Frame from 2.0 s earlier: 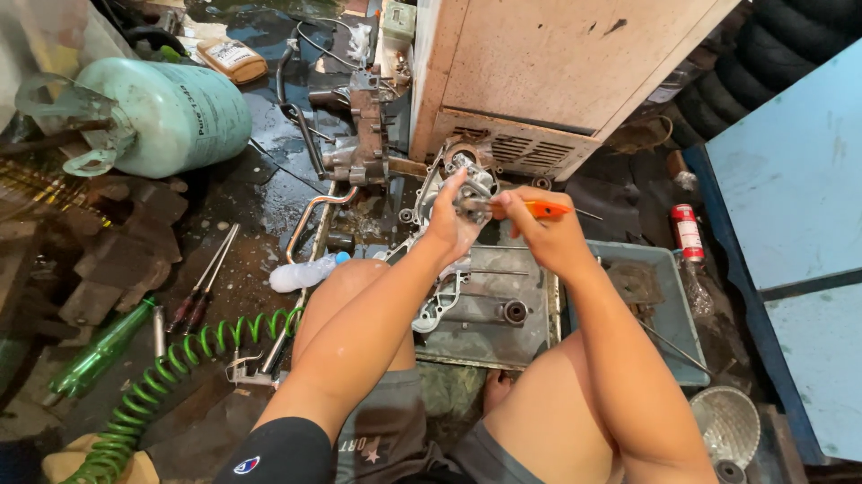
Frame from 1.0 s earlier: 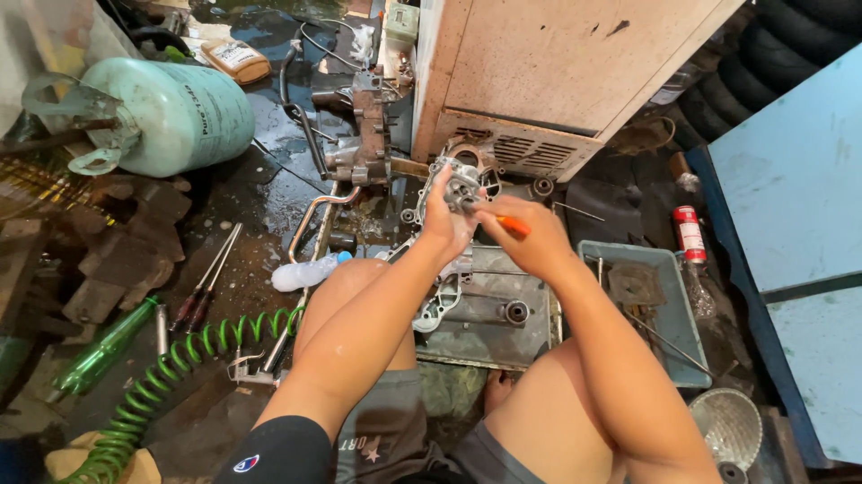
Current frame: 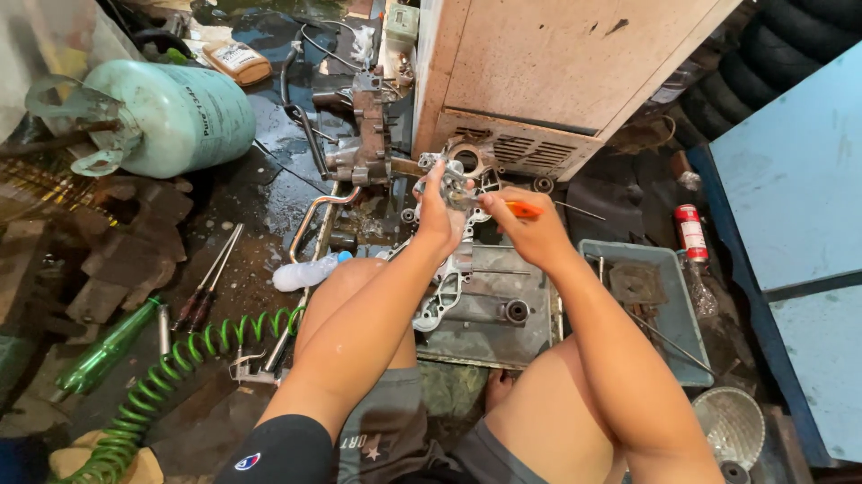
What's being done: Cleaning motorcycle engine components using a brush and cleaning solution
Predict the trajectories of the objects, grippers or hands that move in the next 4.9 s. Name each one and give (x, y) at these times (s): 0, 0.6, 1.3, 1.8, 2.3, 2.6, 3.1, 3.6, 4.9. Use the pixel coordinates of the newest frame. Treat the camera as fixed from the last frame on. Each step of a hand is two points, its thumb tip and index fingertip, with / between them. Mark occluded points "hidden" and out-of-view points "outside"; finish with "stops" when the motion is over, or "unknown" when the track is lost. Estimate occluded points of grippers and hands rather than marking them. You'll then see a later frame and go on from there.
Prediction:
small silver metal engine part: (457, 190) (460, 190) (495, 208) (483, 187) (481, 199) (485, 203) (482, 211) stops
orange-handled paintbrush: (504, 204) (529, 193) (533, 185) (522, 182) (565, 198) (556, 200) (536, 198) (543, 197) (545, 196)
left hand: (439, 159)/(430, 176) (459, 163)/(441, 169) (502, 227)/(504, 183) (453, 162)/(467, 160) (465, 167)/(472, 172) (472, 166)/(473, 170) (486, 177)/(472, 175) (475, 177)/(473, 187) (476, 175)/(465, 182)
right hand: (487, 198)/(481, 212) (515, 184)/(497, 189) (513, 186)/(507, 176) (505, 177)/(508, 168) (597, 164)/(554, 182) (550, 178)/(540, 198) (527, 181)/(525, 211) (534, 173)/(522, 195) (543, 174)/(529, 191)

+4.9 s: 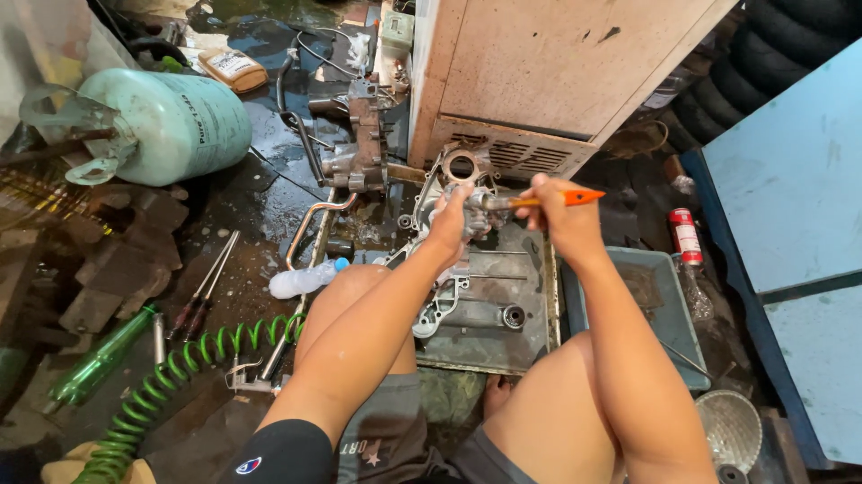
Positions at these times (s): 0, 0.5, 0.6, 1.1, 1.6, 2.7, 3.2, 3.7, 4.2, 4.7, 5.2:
small silver metal engine part: (475, 212) (481, 213) (479, 214) (478, 213) (391, 206) (74, 295) (109, 251) (198, 197) (231, 188) (225, 196) (230, 197)
orange-handled paintbrush: (540, 200) (543, 201) (544, 203) (542, 202) (427, 182) (6, 287) (35, 248) (144, 208) (177, 200) (179, 195) (183, 193)
metal air blow gun: (249, 380) (249, 380) (249, 380) (249, 380) hidden (209, 387) (230, 360) (287, 277) (292, 275) (292, 280) (315, 270)
green coiled air hose: (162, 379) (162, 379) (162, 379) (162, 379) (162, 379) (162, 379) (82, 371) outside outside outside outside
left hand: (472, 181)/(461, 187) (482, 185)/(487, 189) (477, 183)/(481, 187) (475, 186)/(477, 190) (361, 167)/(396, 159) (81, 266)/(86, 270) (77, 211)/(98, 225) (172, 165)/(186, 179) (206, 158)/(215, 168) (249, 172)/(238, 181) (255, 176)/(244, 183)
right hand: (538, 179)/(524, 195) (541, 180)/(527, 197) (540, 185)/(530, 202) (540, 182)/(528, 201) (427, 153)/(412, 173) (213, 409)/(211, 384) (217, 370)/(219, 361) (268, 274)/(262, 280) (274, 273)/(270, 290) (274, 278)/(272, 300) (305, 264)/(285, 277)

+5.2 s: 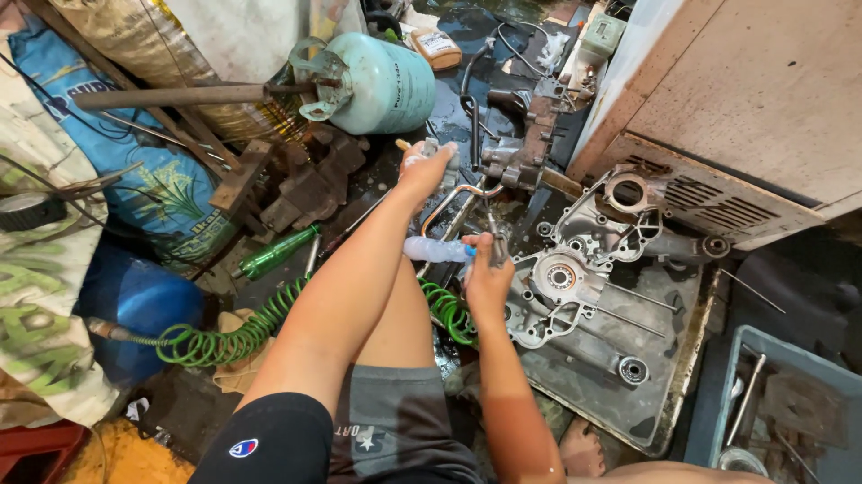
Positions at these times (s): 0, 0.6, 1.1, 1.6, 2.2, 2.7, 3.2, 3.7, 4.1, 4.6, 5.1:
small silver metal engine part: (439, 160) (432, 174) (410, 175) (413, 177) (417, 181) (412, 178) (415, 175) (421, 175) (414, 170) (412, 170) (413, 178)
orange-handled paintbrush: (407, 147) hidden hidden hidden hidden (383, 149) (380, 153) (381, 166) (374, 166) (372, 164) (430, 198)
metal air blow gun: (496, 245) (480, 247) (464, 250) (474, 250) (489, 246) (469, 254) (475, 255) (468, 256) (470, 256) (462, 258) (488, 256)
green coiled air hose: (261, 327) (402, 286) (387, 288) (389, 286) (387, 284) (394, 288) (398, 288) stops
left hand: (468, 146)/(453, 151) (447, 197)/(441, 169) (419, 200)/(416, 174) (421, 199)/(413, 175) (426, 200)/(420, 181) (427, 155)/(422, 163) (417, 141)/(411, 147) (414, 144)/(401, 157) (407, 142)/(393, 159) (410, 139)/(393, 154) (411, 142)/(415, 159)
right hand: (489, 236)/(465, 242) (465, 240)/(453, 254) (450, 245)/(438, 265) (457, 244)/(443, 262) (477, 236)/(459, 249) (452, 246)/(441, 259) (461, 243)/(445, 253) (453, 244)/(441, 254) (457, 250)/(446, 266) (447, 251)/(438, 265) (476, 243)/(456, 252)

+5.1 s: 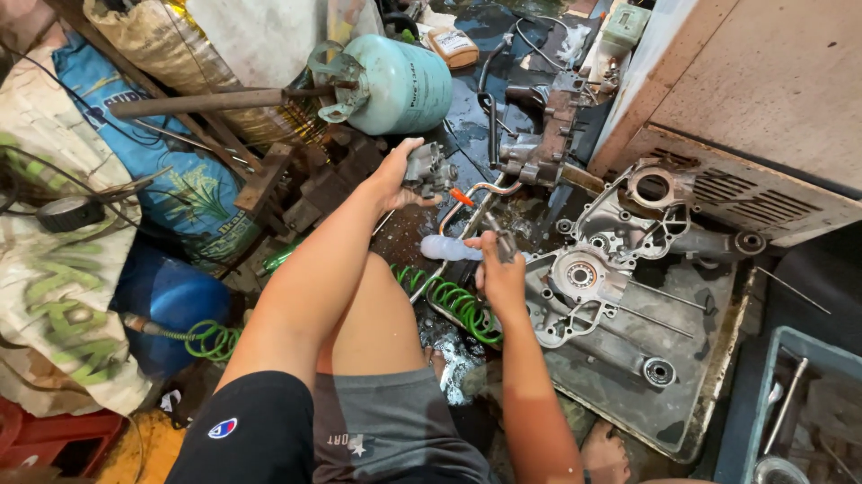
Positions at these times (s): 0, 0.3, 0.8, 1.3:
small silver metal engine part: (427, 169) (425, 185) (417, 169) (448, 181)
orange-handled paintbrush: (444, 190) (437, 193) (434, 161) (446, 172)
metal air blow gun: (502, 245) (513, 246) (519, 241) (525, 260)
green coiled air hose: (415, 281) (413, 287) (413, 270) (428, 256)
left hand: (424, 134)/(429, 151) (449, 179)/(439, 173) (438, 184)/(442, 185) (455, 189)/(461, 198)
right hand: (490, 232)/(470, 242) (503, 237)/(483, 250) (501, 227)/(487, 238) (507, 253)/(494, 266)

